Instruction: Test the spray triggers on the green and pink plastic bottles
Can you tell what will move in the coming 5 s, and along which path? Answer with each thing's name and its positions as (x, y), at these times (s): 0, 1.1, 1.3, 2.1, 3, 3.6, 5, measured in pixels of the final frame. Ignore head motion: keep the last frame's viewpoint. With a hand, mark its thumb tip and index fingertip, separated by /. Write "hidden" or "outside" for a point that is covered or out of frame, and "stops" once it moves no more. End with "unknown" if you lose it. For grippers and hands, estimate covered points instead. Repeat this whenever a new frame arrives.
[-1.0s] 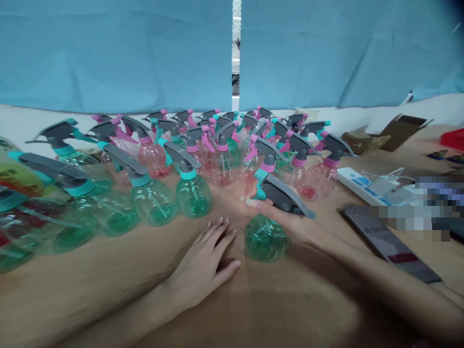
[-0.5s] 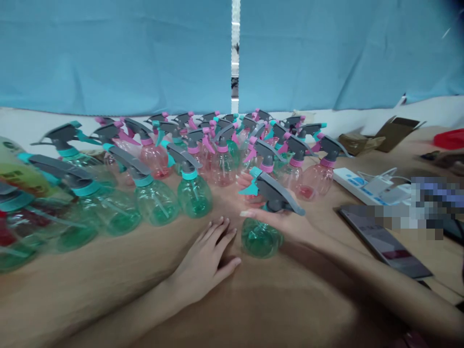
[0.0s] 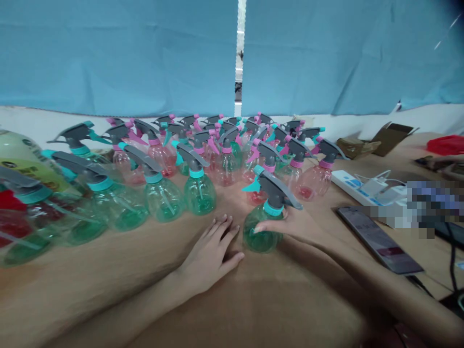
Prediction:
pink spray bottle: (261, 175) (261, 175) (261, 175) (264, 176) (265, 232) (263, 241) (262, 232)
left hand: (242, 255)/(238, 227) (238, 259)/(240, 241) (237, 259)/(240, 241) (232, 240)/(234, 227) (264, 262)/(251, 210) (270, 271)/(257, 222) (253, 268)/(248, 229)

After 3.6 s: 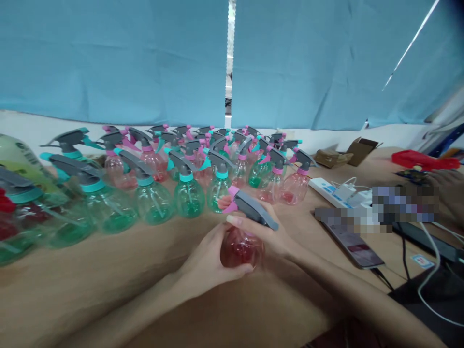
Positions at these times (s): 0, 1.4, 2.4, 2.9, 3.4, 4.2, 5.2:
pink spray bottle: (243, 237) (243, 230) (244, 215) stops
left hand: (250, 266)/(241, 223) (237, 267)/(233, 231) (229, 259)/(229, 234) stops
right hand: (231, 224)/(226, 209) (228, 208)/(227, 216) (234, 202)/(228, 191) (234, 201)/(228, 192) (235, 201)/(231, 198) (235, 195)/(241, 203) (237, 198)/(230, 188)

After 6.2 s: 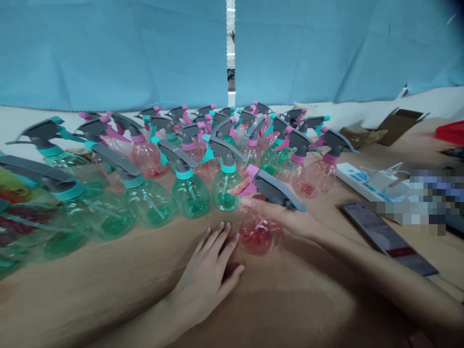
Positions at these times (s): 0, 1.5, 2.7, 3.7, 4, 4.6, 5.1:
right hand: (244, 205)/(237, 190) (243, 199)/(253, 202) (245, 203)/(243, 195) (246, 203)/(247, 199) (246, 202)/(248, 199) (246, 200)/(243, 193) (245, 196)/(258, 202)

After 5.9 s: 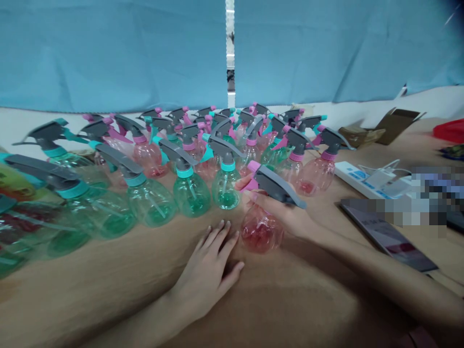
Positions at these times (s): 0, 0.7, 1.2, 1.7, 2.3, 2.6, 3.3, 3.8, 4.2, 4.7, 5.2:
pink spray bottle: (265, 217) (264, 217) (264, 217) (265, 216) (264, 216) (265, 215) (264, 219) (267, 217) (268, 205) (262, 180) (258, 173)
right hand: (249, 196)/(245, 189) (249, 197)/(245, 193) (249, 196)/(251, 196) (248, 198)/(247, 190) (247, 195)/(248, 191) (246, 193)/(255, 196) (246, 199)/(254, 190) (252, 225)/(260, 204) (264, 213)/(273, 193) (259, 180)/(270, 167) (251, 174)/(264, 160)

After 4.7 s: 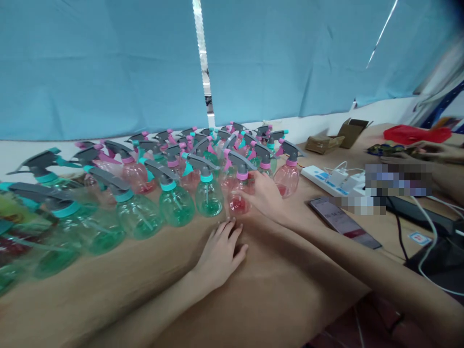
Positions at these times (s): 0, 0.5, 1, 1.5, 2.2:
pale pink spray bottle: (263, 172) (263, 172) (263, 172) (263, 175) (273, 211)
left hand: (244, 245)/(242, 227) (251, 241)/(249, 223) (251, 239)/(249, 223) (250, 238)/(248, 222) (258, 248)/(247, 213)
right hand: (235, 189)/(245, 177) (228, 184)/(240, 171) (269, 180)/(274, 174) (256, 177)/(266, 161) (263, 217)/(275, 201)

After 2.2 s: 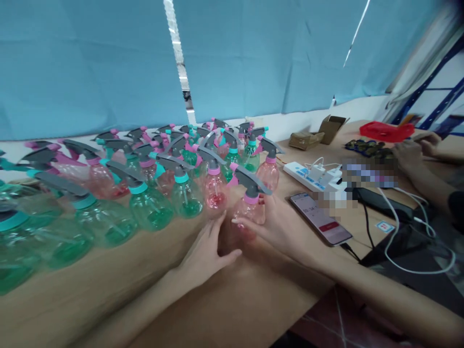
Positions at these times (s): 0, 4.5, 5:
pale pink spray bottle: (249, 212) hidden (191, 229)
left hand: (236, 250)/(227, 214) (199, 281)/(195, 249) (199, 279)/(196, 248)

